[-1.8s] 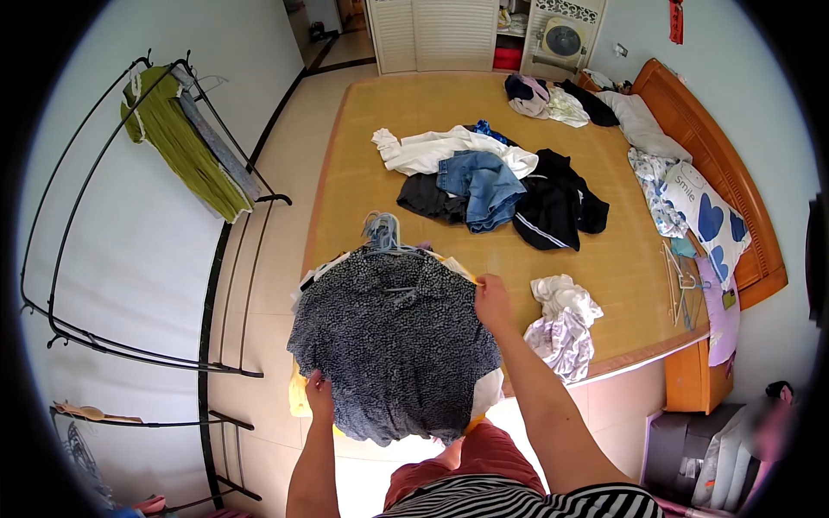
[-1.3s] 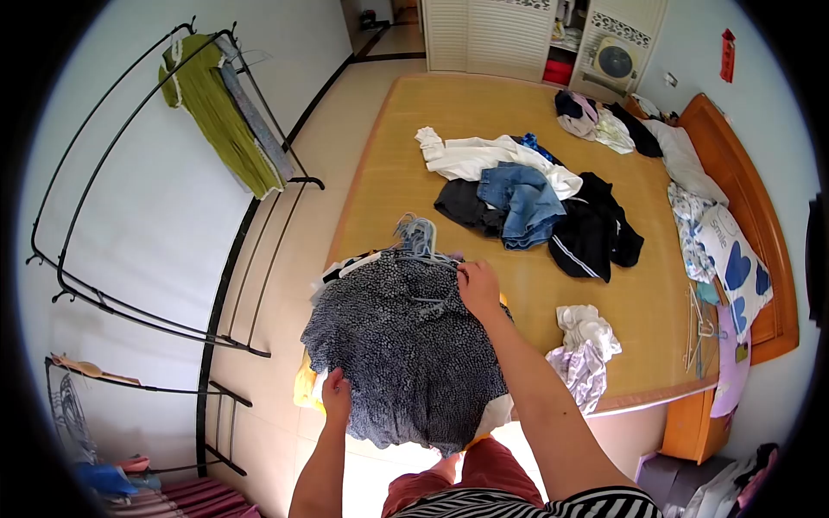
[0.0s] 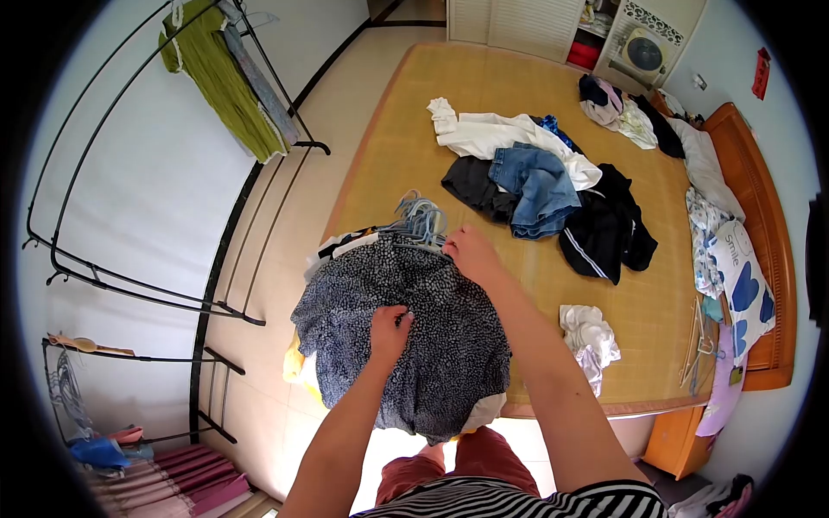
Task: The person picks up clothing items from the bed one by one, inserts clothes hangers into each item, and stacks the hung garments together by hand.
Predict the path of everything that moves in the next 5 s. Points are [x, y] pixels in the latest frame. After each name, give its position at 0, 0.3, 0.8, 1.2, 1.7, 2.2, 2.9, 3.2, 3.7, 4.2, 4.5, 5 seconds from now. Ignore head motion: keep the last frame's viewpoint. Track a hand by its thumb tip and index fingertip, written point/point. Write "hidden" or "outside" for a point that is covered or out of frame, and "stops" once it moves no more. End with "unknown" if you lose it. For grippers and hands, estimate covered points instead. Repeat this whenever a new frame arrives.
white T-shirt: [588, 330] [588, 330] [588, 330] [588, 330] [588, 330] [585, 328] [646, 365] [626, 368] [633, 404] [666, 409] [680, 389] [639, 389]
left hand: [413, 318]/[403, 306] [399, 313]/[397, 305] [403, 290]/[399, 268] [421, 411]/[423, 402] [487, 418]/[488, 410] [588, 410]/[586, 403] [637, 350]/[643, 351] [632, 373]/[630, 350] [651, 386]/[644, 372] [670, 396]/[667, 372] [677, 342]/[673, 329] [671, 386]/[675, 367]
right hand: [448, 249]/[449, 246] [445, 257]/[444, 254] [482, 326]/[477, 319] [535, 413]/[533, 406] [592, 367]/[598, 359] [589, 343]/[593, 338] [645, 431]/[641, 424] [624, 432]/[619, 425] [667, 394]/[673, 382] [725, 372]/[718, 367] [747, 367]/[740, 360] [677, 383]/[666, 372]

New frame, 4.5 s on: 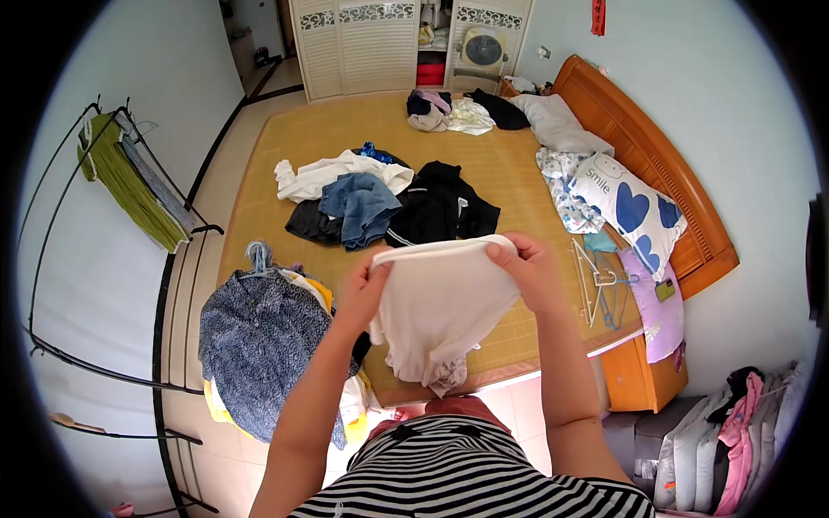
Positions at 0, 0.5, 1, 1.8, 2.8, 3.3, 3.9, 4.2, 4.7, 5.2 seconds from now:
white T-shirt: [438, 304] [411, 321] [444, 316] [506, 277] [521, 305] [511, 311] [508, 271] [489, 265] [494, 272] [519, 275]
white plastic hanger: [589, 281] [589, 281] [589, 281] [589, 281] [592, 272] [585, 276] [547, 261] [535, 273] [535, 265] [541, 256]
left hand: [388, 260]/[391, 252] [439, 307]/[441, 289] [426, 330]/[416, 307] [436, 275]/[426, 274] [502, 297]/[486, 302] [485, 310]/[471, 309] [478, 224]/[468, 227] [465, 215]/[454, 210] [491, 227]/[470, 208] [518, 236]/[503, 233]
right hand: [490, 245]/[486, 245] [431, 299]/[427, 296] [456, 263]/[443, 266] [579, 233]/[567, 234] [586, 305]/[587, 304] [581, 310]/[584, 311] [565, 300]/[573, 306] [565, 307]/[575, 311] [566, 291]/[579, 295] [564, 280]/[576, 281]

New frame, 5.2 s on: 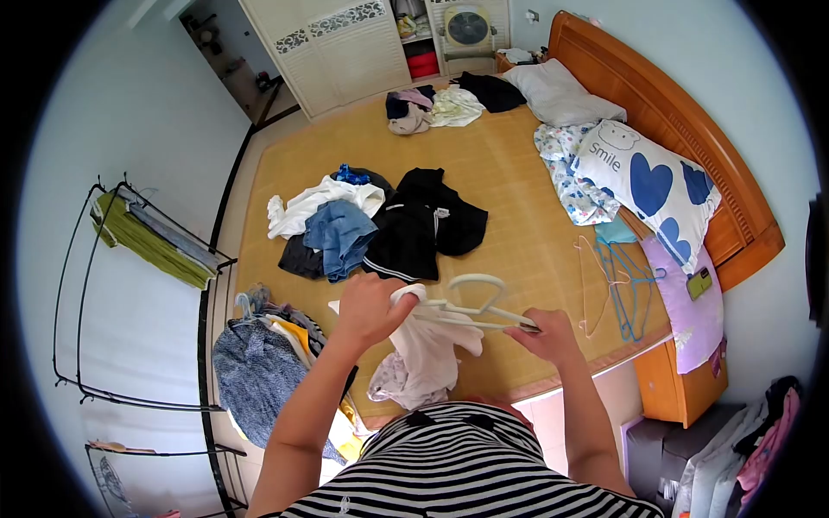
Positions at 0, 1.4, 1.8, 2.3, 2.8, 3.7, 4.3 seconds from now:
white T-shirt: [425, 341] [418, 361] [439, 354] [440, 356] [421, 344] [407, 339] [404, 313]
white plastic hanger: [460, 312] [427, 299] [453, 323] [449, 326] [425, 312] [407, 293] [463, 231]
left hand: [413, 298]/[402, 292] [355, 322]/[372, 337] [390, 342]/[393, 335] [399, 348]/[395, 339] [377, 340]/[372, 329] [332, 313]/[327, 307] [284, 294]/[289, 290]
right hand: [508, 332]/[528, 329] [492, 324]/[491, 318] [534, 291]/[530, 283] [519, 305]/[523, 296] [484, 311]/[489, 288] [498, 285]/[495, 279] [546, 242]/[544, 236]

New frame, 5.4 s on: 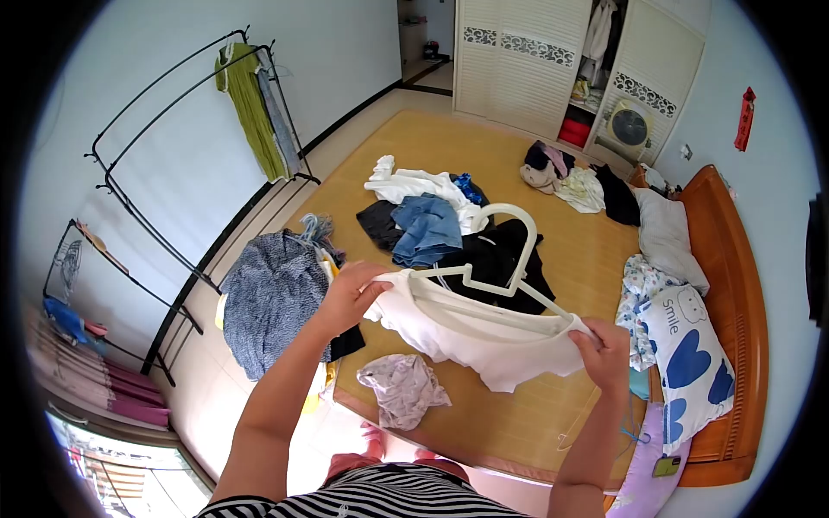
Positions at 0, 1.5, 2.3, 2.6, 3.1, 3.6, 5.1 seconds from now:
white T-shirt: [473, 339] [207, 376] [279, 318] [283, 321] [277, 314] [273, 305] [273, 305]
white plastic hanger: [499, 293] [167, 328] [292, 246] stops
left hand: [389, 289]/[390, 280] [134, 322]/[132, 314] [258, 238]/[258, 234] [263, 243]/[263, 241] [257, 300]/[259, 298] [261, 373]/[264, 371] [464, 411]/[465, 409]
right hand: [572, 335]/[577, 327] [197, 347]/[204, 341] [311, 272]/[319, 273] [315, 271]/[323, 271] [329, 288]/[335, 287] [324, 369]/[329, 370] [562, 437]/[580, 439]

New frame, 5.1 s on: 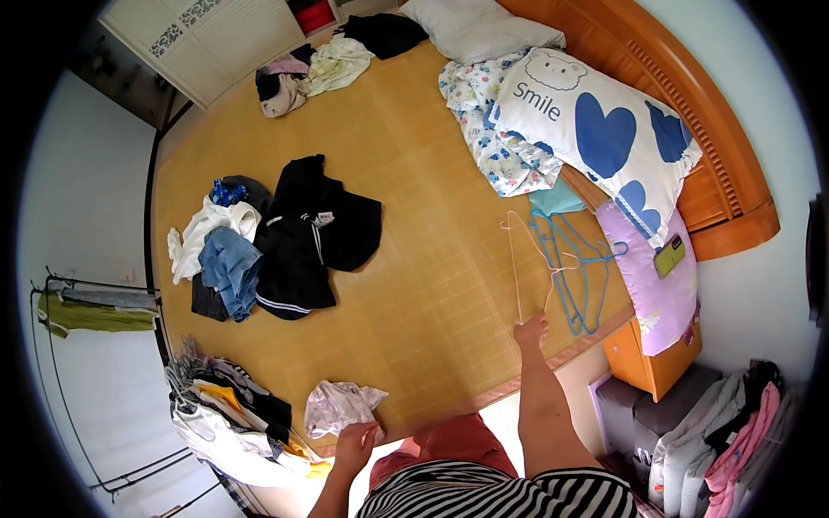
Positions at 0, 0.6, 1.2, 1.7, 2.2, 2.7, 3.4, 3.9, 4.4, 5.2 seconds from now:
thin pink hanger: [531, 268] [530, 262] [468, 253] [398, 239] [359, 262] [344, 312] [326, 362] [309, 403] [301, 425] [260, 474]
black garment with white stripes: [293, 269] [293, 269] [292, 270] [279, 266] [261, 336] [313, 386] [319, 389] [292, 411] [289, 445] [253, 491]
left hand: [374, 432]/[375, 427] [359, 396]/[361, 391] [294, 310]/[294, 319] [266, 293]/[268, 288] [278, 374]/[274, 378] [300, 386]/[295, 376] [296, 383]/[287, 379] [269, 405]/[266, 394] [281, 445]/[272, 426] [211, 472]/[205, 467]
right hand: [520, 328]/[542, 312] [520, 313]/[529, 313] [476, 302]/[479, 300] [401, 303]/[416, 294] [380, 329]/[393, 323] [382, 374]/[394, 365] [372, 411]/[383, 405] [376, 423]/[382, 417] [358, 428]/[368, 428] [342, 484]/[379, 477]

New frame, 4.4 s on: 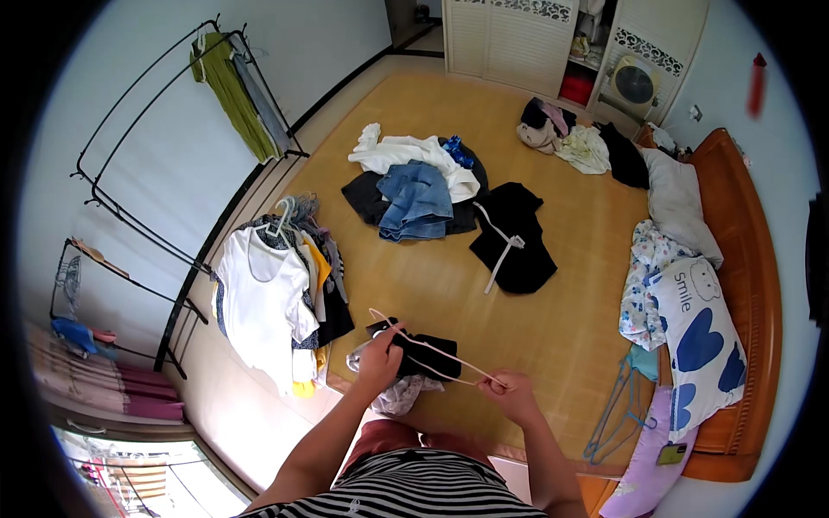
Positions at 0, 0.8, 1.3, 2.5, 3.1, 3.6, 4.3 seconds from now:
thin pink hanger: [434, 350] [429, 354] [396, 322] [356, 330] [352, 347] [375, 299] [417, 309]
black garment with white stripes: [417, 355] [386, 363] [309, 366] [346, 374] [343, 381] [373, 366] [367, 367]
left hand: [395, 349]/[402, 330] [364, 311]/[358, 302] [306, 293]/[307, 287] [270, 329]/[281, 317] [284, 340]/[289, 333] [282, 314]/[282, 273] [287, 289]/[302, 287]
right hand: [482, 386]/[490, 390] [483, 410]/[514, 422] [455, 367]/[459, 351] [471, 387]/[476, 372] [447, 377]/[459, 348] [468, 369]/[471, 361] [512, 374]/[515, 372]

